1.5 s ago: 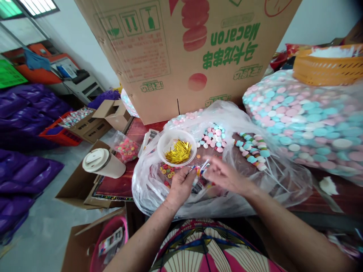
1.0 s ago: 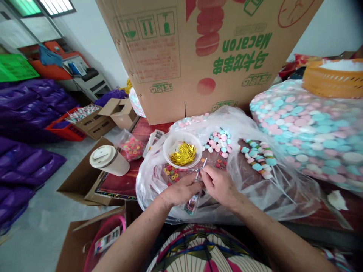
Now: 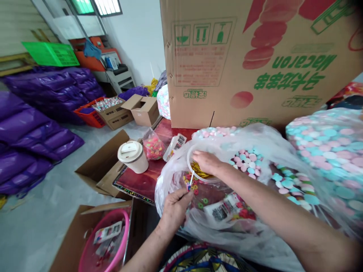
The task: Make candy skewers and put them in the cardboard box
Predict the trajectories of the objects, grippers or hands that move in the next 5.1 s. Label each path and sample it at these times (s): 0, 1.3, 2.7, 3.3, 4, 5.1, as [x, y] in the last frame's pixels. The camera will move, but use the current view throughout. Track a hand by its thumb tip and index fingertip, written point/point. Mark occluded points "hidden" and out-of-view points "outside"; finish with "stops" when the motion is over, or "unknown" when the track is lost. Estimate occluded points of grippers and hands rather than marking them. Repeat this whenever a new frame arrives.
wrapped candy skewer: hidden [218, 199] [221, 230] [245, 188] [255, 240] hidden
gold twist tie: hidden [227, 188] [221, 202] hidden hidden hidden
right hand: [200, 162]/[197, 164] [231, 191]/[232, 197] [227, 215]/[227, 225] [250, 204]/[243, 205] [239, 200]/[237, 207] unknown

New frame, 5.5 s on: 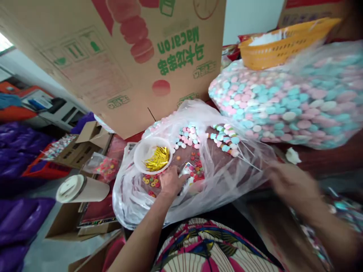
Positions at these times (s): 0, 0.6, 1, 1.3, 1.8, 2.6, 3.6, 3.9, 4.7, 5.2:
pastel candy skewer with blue end: [225, 147] [225, 147] [225, 147] [225, 147] [225, 150] [195, 179] [187, 184] [187, 180] [182, 182] [181, 178]
clear printed candy wrapper: [185, 174] [184, 172] [186, 170] [187, 172] [177, 172] [181, 175] [171, 189] [175, 185] [180, 182] [182, 175]
left hand: [185, 175]/[180, 174] [184, 172]/[187, 172] [187, 174]/[188, 180] [180, 175]/[181, 179] [169, 174]/[173, 173] [192, 192]/[185, 181] [174, 210]/[183, 183] [181, 197]/[184, 178] [190, 190]/[183, 183] [177, 186]/[184, 187]
right hand: [245, 175]/[242, 173] [188, 167]/[189, 173] [190, 171]/[192, 175] [209, 151]/[213, 162] [242, 157]/[235, 155] [214, 172]/[212, 178] [204, 176]/[200, 181] [205, 173]/[202, 177] [198, 174]/[197, 181] [194, 169]/[202, 176]

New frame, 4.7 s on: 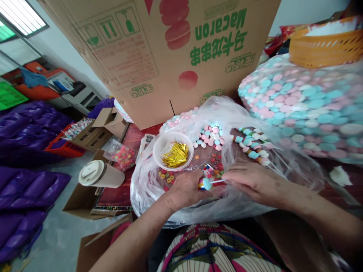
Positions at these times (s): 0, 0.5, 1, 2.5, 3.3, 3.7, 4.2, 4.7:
pastel candy skewer with blue end: [204, 184] [206, 180] [206, 208] hidden [149, 202] [148, 194] [165, 195] [165, 209]
clear printed candy wrapper: [202, 184] [210, 178] [205, 210] [191, 200] [156, 202] [155, 194] [171, 196] [172, 210]
gold twist tie: hidden hidden hidden hidden hidden [172, 146] [170, 167] [174, 184]
left hand: [214, 194]/[205, 185] [207, 189]/[210, 190] [212, 185]/[215, 196] [190, 204]/[189, 208] [157, 184]/[160, 187] [155, 174]/[159, 177] [170, 176]/[175, 178] [175, 189]/[180, 191]
right hand: [229, 180]/[226, 186] [226, 173]/[233, 182] [216, 184]/[225, 191] [196, 206]/[199, 210] [178, 155]/[179, 158] [175, 149]/[176, 152] [172, 173]/[162, 158] [176, 189]/[178, 197]

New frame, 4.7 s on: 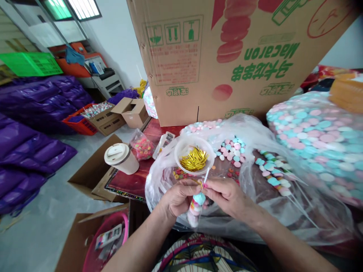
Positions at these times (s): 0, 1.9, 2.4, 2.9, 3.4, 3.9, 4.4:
pastel candy skewer with blue end: [197, 206] [268, 187] hidden hidden hidden hidden hidden
clear printed candy wrapper: [196, 209] [268, 187] hidden hidden hidden hidden hidden
left hand: [205, 190]/[204, 194] [274, 208]/[254, 204] [237, 190]/[228, 187] [221, 186]/[216, 184] [229, 183]/[233, 180] [225, 183]/[223, 187] [230, 187]/[229, 187]
right hand: [203, 190]/[202, 198] [258, 197]/[256, 192] unknown

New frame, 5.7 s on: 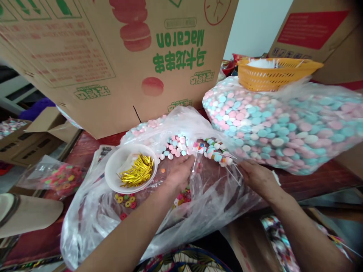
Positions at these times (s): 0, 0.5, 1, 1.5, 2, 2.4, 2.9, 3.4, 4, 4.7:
pastel candy skewer with white ends: [216, 156] [217, 150] [217, 149] [214, 146] [214, 155] [218, 156] [202, 189] [196, 210] [186, 217] [173, 225]
clear printed candy wrapper: hidden hidden hidden hidden hidden [182, 173] [176, 189] [179, 206] [184, 210] [173, 213]
left hand: [195, 154]/[197, 159] [207, 145]/[207, 148] [207, 145]/[207, 149] [206, 146]/[207, 152] [199, 151]/[199, 160] [175, 179]/[184, 168] [167, 196]/[177, 185] [174, 207]/[185, 199] [196, 229]/[187, 207] [177, 248]/[176, 229]
right hand: [241, 166]/[238, 169] [242, 162]/[237, 161] [240, 157]/[236, 159] [227, 149]/[226, 152] [233, 162]/[230, 166] [251, 168]/[239, 164] [252, 182]/[234, 182] [237, 196]/[225, 197] unknown

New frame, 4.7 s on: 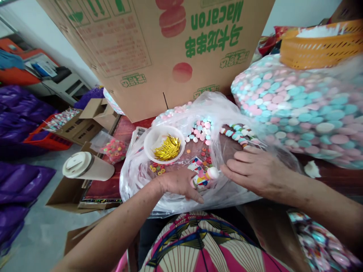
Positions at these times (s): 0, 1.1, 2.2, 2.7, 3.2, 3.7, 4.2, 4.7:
pastel candy skewer with white ends: [208, 175] [202, 175] [207, 175] [204, 178] [202, 174] [192, 193] [194, 185] [195, 181]
clear printed candy wrapper: [200, 180] [192, 177] [200, 177] [199, 180] [195, 186] [191, 195] [197, 183] [195, 179]
left hand: [204, 203]/[203, 192] [198, 196]/[199, 180] [214, 188]/[203, 180] [205, 204]/[206, 191] unknown
right hand: [234, 172]/[225, 175] [232, 170]/[227, 176] [230, 173]/[227, 178] [228, 173]/[229, 179] [219, 168]/[221, 174] [220, 172]/[223, 180] [211, 170]/[214, 177] [201, 171]/[187, 162]

